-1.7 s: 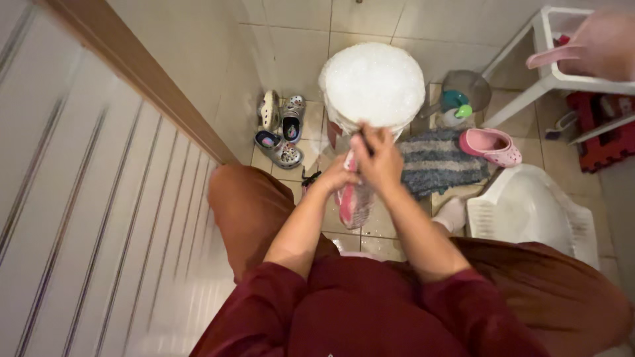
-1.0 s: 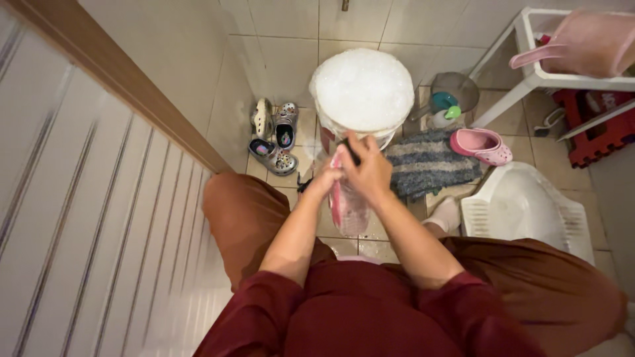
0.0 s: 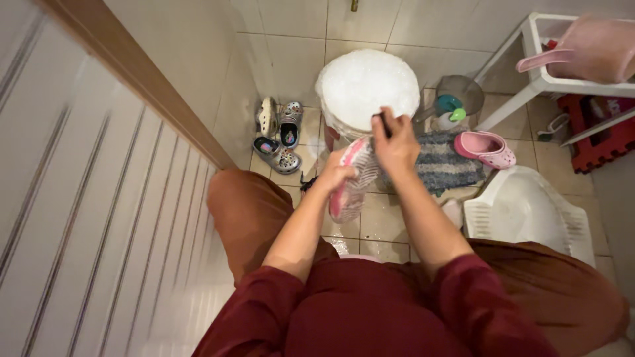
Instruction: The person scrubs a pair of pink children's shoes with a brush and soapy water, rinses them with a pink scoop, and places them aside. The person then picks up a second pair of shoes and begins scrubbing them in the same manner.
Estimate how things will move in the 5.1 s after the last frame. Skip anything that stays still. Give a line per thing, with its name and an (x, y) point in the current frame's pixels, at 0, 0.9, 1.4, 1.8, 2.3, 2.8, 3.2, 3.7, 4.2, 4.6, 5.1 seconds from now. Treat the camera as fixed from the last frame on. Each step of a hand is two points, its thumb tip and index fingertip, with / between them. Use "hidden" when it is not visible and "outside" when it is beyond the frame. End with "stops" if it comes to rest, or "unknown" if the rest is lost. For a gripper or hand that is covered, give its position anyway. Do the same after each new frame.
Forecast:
pink child's clog: (353, 180) (341, 156) (343, 162) (343, 159) (349, 165) (352, 170) (345, 162) (322, 137) (364, 135) (365, 142) (342, 136)
black scrub brush: (383, 125) (352, 158) (356, 162) (357, 162) (359, 156) (365, 144) (352, 166) (359, 167) (385, 154) (400, 122) (376, 135)
left hand: (352, 174)/(361, 145) (333, 144)/(334, 126) (332, 146)/(338, 129) (337, 140)/(340, 122) (342, 148)/(346, 135) (350, 146)/(352, 134) (339, 143)/(340, 129) (303, 129)/(297, 116) (334, 150)/(338, 118) (365, 157)/(350, 146) (352, 155)/(325, 134)
right hand: (372, 120)/(381, 110) (347, 153)/(356, 138) (352, 151)/(360, 137) (351, 154)/(359, 139) (350, 153)/(359, 140) (356, 140)/(367, 129) (347, 158)/(353, 147) (354, 165)/(358, 155) (390, 130)/(382, 129) (382, 126)/(398, 109) (367, 126)/(391, 115)

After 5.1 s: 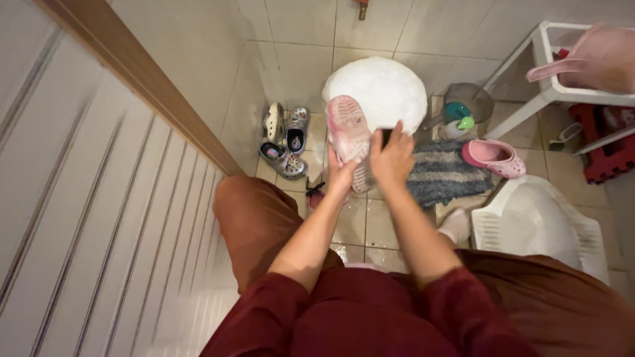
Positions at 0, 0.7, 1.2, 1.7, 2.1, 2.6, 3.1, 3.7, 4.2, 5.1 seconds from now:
pink child's clog: (350, 139) (342, 134) (350, 142) (358, 143) (357, 143) (363, 143) (356, 140) (365, 142) (370, 174) (368, 154)
black scrub brush: (385, 139) (364, 169) (381, 152) (396, 139) (390, 142) (395, 141) (379, 162) (384, 153) (389, 148) (413, 156)
left hand: (360, 157)/(334, 136) (350, 146)/(325, 136) (356, 155)/(343, 144) (361, 154)/(350, 139) (361, 156)/(340, 139) (362, 156)/(344, 137) (352, 152)/(343, 142) (362, 155)/(344, 137) (362, 184)/(362, 156) (344, 174)/(355, 124)
right hand: (376, 129)/(400, 119) (359, 161)/(378, 147) (370, 147)/(393, 138) (387, 135)/(402, 129) (376, 141)/(396, 133) (385, 134)/(403, 128) (369, 157)/(389, 145) (381, 150)/(395, 136) (377, 145)/(393, 133) (395, 168)/(405, 144)

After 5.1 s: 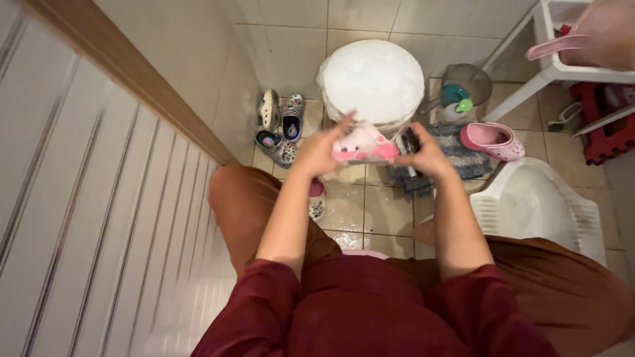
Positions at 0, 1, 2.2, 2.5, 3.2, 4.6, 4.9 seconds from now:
pink child's clog: (364, 146) (328, 125) (357, 164) (358, 164) (351, 154) (347, 166) (346, 159)
black scrub brush: (409, 147) (364, 149) (393, 127) (392, 127) (381, 144) (371, 149) (368, 156)
left hand: (340, 166)/(350, 116) (333, 124)/(325, 125) (352, 156)/(352, 136) (350, 158)/(351, 147) (359, 149)/(334, 134) (360, 169)/(338, 132) (361, 163)/(340, 131)
right hand: (391, 160)/(401, 135) (349, 157)/(365, 126) (380, 122)/(387, 114) (379, 126)/(388, 116) (392, 129)/(381, 125) (360, 148)/(369, 132) (362, 149)/(370, 135)

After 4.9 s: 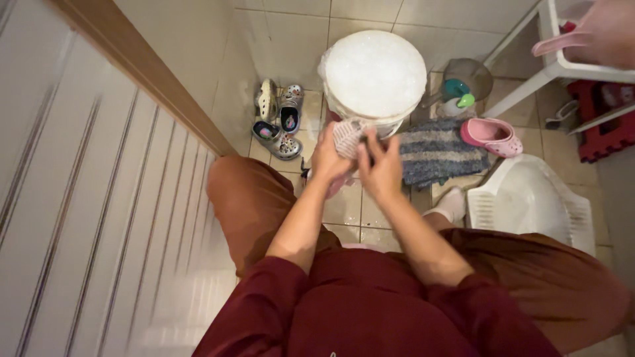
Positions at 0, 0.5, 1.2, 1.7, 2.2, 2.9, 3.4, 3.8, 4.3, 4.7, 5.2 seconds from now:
pink child's clog: (346, 152) (351, 155) (344, 160) (340, 163) (376, 169) (350, 160) (359, 184) (365, 181) (361, 183) (359, 186) (358, 175)
black scrub brush: (369, 149) (378, 141) (357, 145) (371, 143) (389, 143) (374, 142) (368, 137) (378, 134) (377, 137) (379, 133) (371, 133)
left hand: (361, 156)/(340, 122) (360, 169)/(346, 121) (359, 159)/(339, 121) (361, 175)/(357, 134) (366, 189)/(375, 143) (362, 150)/(357, 129) (368, 156)/(368, 141) (364, 161)/(366, 143) (365, 161)/(364, 143) (362, 164)/(362, 139) (358, 155)/(353, 130)
right hand: (363, 142)/(372, 127) (368, 139)/(379, 125) (354, 147)/(361, 124) (361, 140)/(371, 126) (385, 118)/(387, 115) (364, 141)/(374, 120) (359, 132)/(368, 114) (370, 128)/(379, 112) (364, 141)/(368, 120) (368, 150)/(366, 125) (367, 148)/(365, 124)

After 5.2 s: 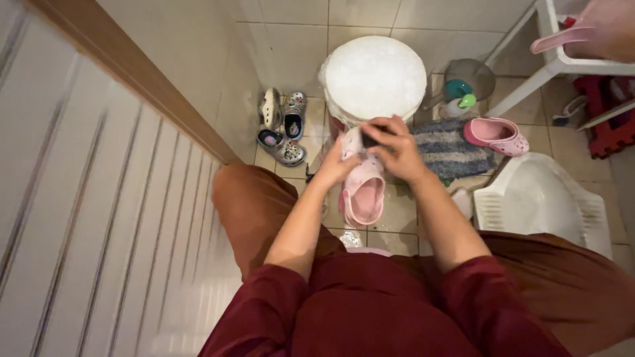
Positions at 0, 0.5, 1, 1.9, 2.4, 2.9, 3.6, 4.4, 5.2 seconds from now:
pink child's clog: (361, 178) (356, 181) (359, 183) (355, 162) (346, 136) (359, 137) (344, 128) (339, 130) (339, 136)
black scrub brush: (372, 137) (369, 139) (373, 138) (389, 132) (375, 150) (400, 116) (352, 162) stops
left hand: (361, 159)/(355, 135) (367, 163)/(359, 133) (365, 167)/(363, 141) (331, 131)/(348, 136) (331, 128)/(349, 126) (341, 135)/(363, 141) (343, 132)/(343, 125) (332, 135)/(342, 134) (329, 140)/(342, 138)
right hand: (369, 152)/(365, 128) (363, 155)/(357, 133) (367, 154)/(365, 133) (387, 132)/(390, 124) (361, 169)/(370, 124) (377, 121)/(398, 95) (357, 150)/(357, 153) (351, 162)/(352, 153) (349, 169)/(350, 153)

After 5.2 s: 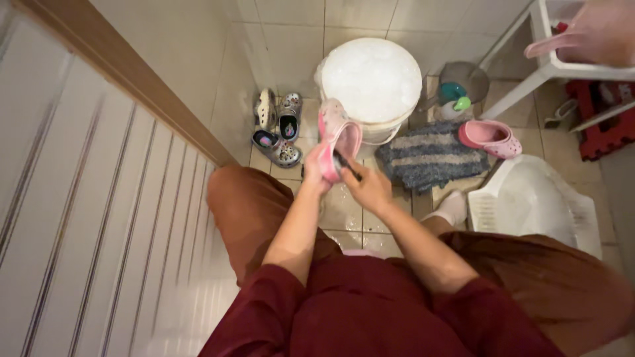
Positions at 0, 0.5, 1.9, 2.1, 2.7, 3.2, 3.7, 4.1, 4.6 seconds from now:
pink child's clog: (337, 140) (341, 141) (332, 125) (336, 122) (335, 122) (338, 133) (336, 123) (371, 117) (394, 70)
black scrub brush: (346, 166) (343, 171) (336, 166) (349, 140) (348, 169) (347, 174) (376, 151) (409, 118) (380, 90)
left hand: (327, 143)/(339, 142) (324, 142)/(336, 141) (314, 134)/(328, 131) (316, 136)/(331, 129) (321, 138)/(334, 132) (326, 140)/(337, 136) (359, 148)/(327, 131) (353, 125)/(360, 127) (353, 110)/(349, 92)
right hand: (347, 172)/(348, 157) (342, 175)/(344, 156) (335, 178)/(336, 155) (350, 162)/(342, 138) (349, 179)/(346, 156) (348, 183)/(347, 164) (378, 157)/(369, 150) (395, 124)/(403, 111) (379, 99)/(393, 85)

